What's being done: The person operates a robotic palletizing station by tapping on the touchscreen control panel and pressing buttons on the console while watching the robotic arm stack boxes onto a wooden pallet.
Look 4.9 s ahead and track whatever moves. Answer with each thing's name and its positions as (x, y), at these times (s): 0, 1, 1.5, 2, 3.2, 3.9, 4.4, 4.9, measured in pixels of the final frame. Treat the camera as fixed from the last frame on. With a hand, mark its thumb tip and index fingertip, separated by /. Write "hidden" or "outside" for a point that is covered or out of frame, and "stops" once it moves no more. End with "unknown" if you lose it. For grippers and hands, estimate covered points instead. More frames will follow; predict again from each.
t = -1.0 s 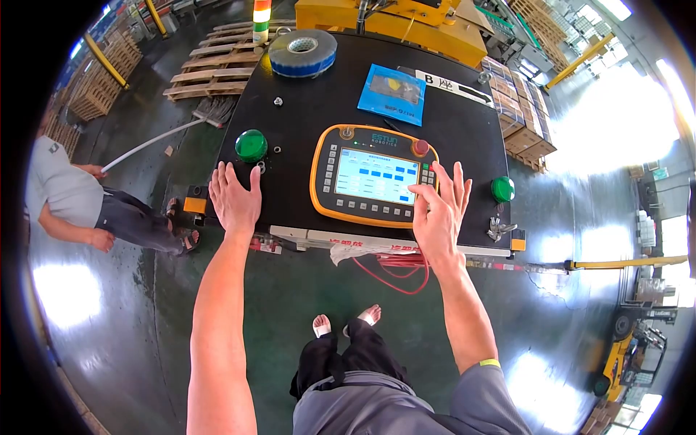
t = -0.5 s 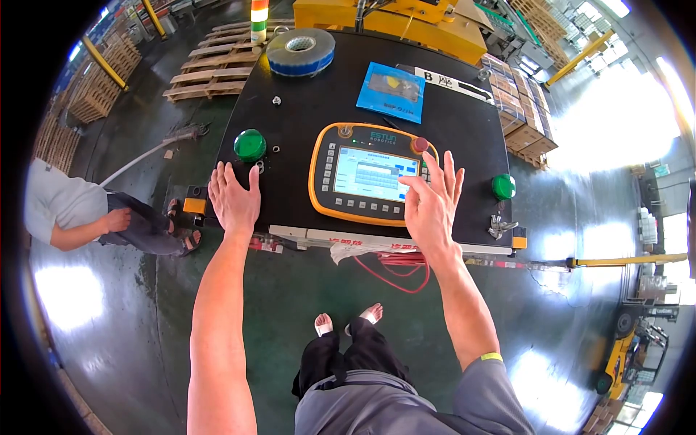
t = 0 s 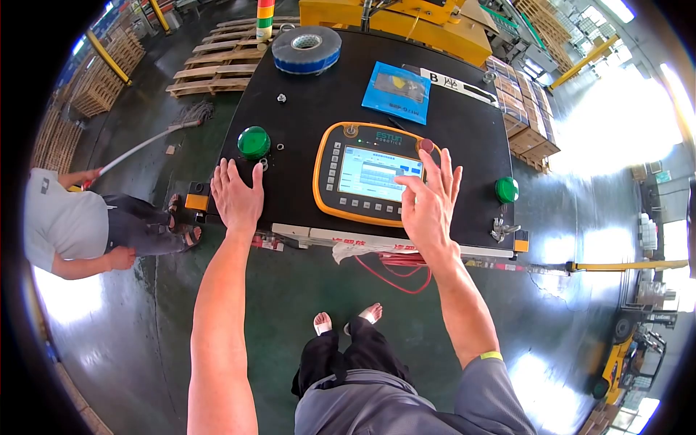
right hand: (410, 191)/(402, 184) (434, 206)/(426, 200) (425, 207)/(417, 200) (448, 205)/(440, 196) (437, 186)/(433, 169) (431, 346)/(435, 336) unknown

